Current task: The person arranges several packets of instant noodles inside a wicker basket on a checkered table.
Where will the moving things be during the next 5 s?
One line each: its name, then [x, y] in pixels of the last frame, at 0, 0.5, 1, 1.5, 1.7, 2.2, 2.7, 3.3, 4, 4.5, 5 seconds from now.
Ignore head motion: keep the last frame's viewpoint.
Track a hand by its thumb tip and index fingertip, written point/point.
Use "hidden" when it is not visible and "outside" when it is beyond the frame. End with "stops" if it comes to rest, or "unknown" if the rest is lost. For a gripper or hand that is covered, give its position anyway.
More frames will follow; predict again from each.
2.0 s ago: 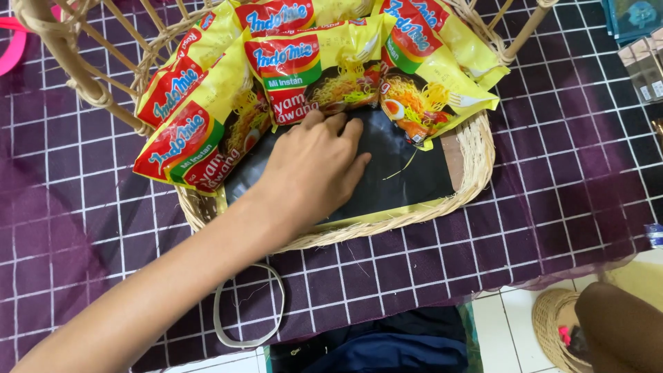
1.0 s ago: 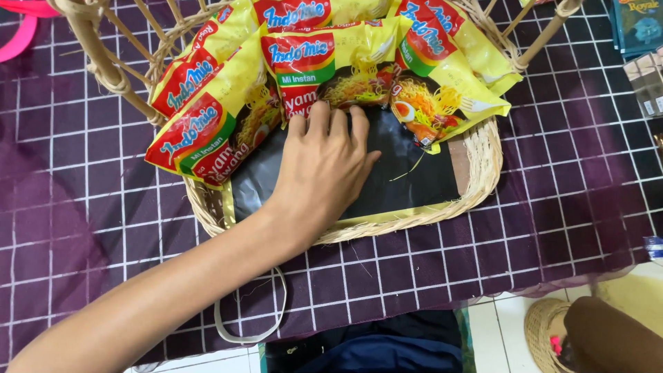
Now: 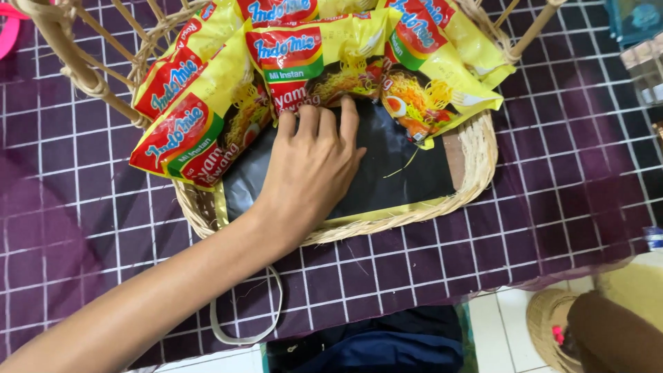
yellow Indomie noodle packet: [316, 62] [316, 61] [316, 63] [335, 72] [335, 72] [326, 76] stops
left hand: [360, 150]/[345, 99] [356, 151]/[346, 99] [359, 150]/[345, 128] [327, 142]/[355, 120] [323, 89]/[338, 72] [294, 85]/[318, 47] [290, 92]/[320, 45] [238, 155]/[283, 113] [264, 136]/[277, 112] [260, 142]/[286, 113] [321, 128]/[355, 114]
right hand: [341, 87]/[341, 32] [355, 95]/[358, 38] [399, 273]/[405, 105] [595, 324]/[590, 270] [409, 157]/[434, 99] [378, 108]/[342, 41] [381, 106]/[341, 38] [415, 134]/[414, 125] [406, 147]/[409, 121] [418, 122]/[410, 113] [456, 126]/[437, 112]

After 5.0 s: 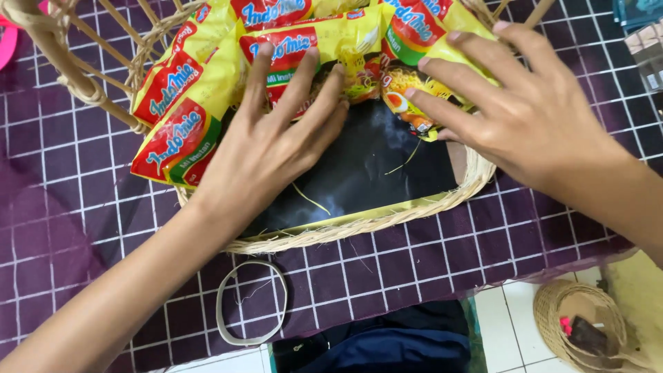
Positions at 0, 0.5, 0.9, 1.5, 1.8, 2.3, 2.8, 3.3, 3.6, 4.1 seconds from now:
left hand: [306, 111]/[340, 96] [307, 113]/[350, 89] [260, 93]/[284, 65] [247, 105]/[251, 81] [238, 113]/[256, 86] [277, 102]/[290, 76] [276, 80]/[293, 30] [279, 78]/[293, 28] [276, 84]/[292, 29] [272, 71]/[288, 28]
right hand: [443, 106]/[422, 92] [442, 93]/[420, 88] [369, 135]/[357, 89] [324, 83]/[306, 86] [326, 80]/[305, 81] [332, 80]/[305, 71] [345, 62]/[323, 46] [351, 66]/[317, 45] stops

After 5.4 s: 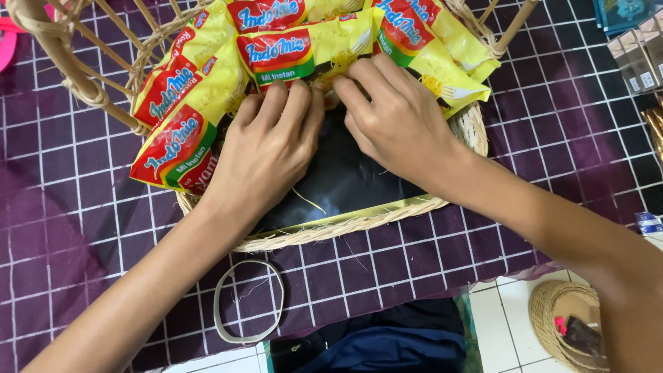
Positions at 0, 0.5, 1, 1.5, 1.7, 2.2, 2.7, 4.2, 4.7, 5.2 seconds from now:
left hand: [306, 108]/[314, 86] [299, 114]/[316, 101] [292, 109]/[314, 84] [294, 115]/[314, 81] [295, 110]/[313, 78] [292, 110]/[319, 69] [291, 111]/[320, 68] [295, 106]/[320, 64] stops
right hand: [355, 96]/[343, 85] [362, 92]/[342, 61] [370, 93]/[337, 86] [371, 78]/[354, 74] [354, 101]/[344, 87] [358, 106]/[333, 93] [367, 114]/[331, 89] [364, 118]/[330, 84] [349, 95]/[344, 92] [336, 93]/[340, 84]

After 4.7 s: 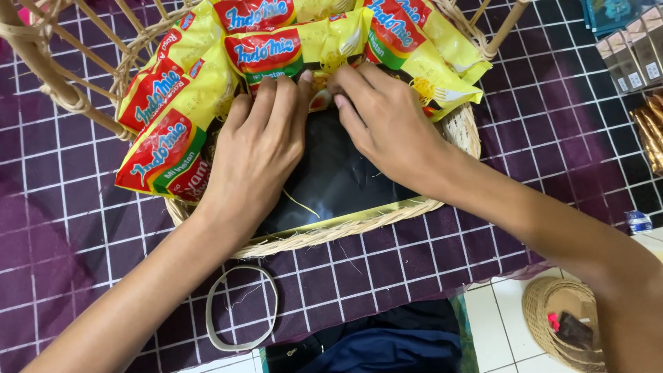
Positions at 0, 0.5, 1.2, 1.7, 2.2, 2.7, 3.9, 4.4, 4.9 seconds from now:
yellow Indomie noodle packet: [296, 60] [297, 59] [300, 58] [300, 59] [299, 58] [298, 57] [242, 73] stops
left hand: [281, 111]/[307, 68] [283, 108]/[306, 66] [289, 109]/[306, 65] [286, 110]/[307, 68] [282, 110]/[304, 67] [296, 108]/[313, 81] [313, 300]/[294, 280] unknown
right hand: [338, 98]/[334, 96] [326, 96]/[330, 87] [328, 98]/[329, 85] [327, 104]/[330, 91] [328, 106]/[330, 96] [357, 109]/[337, 105] [531, 116]/[515, 144] unknown

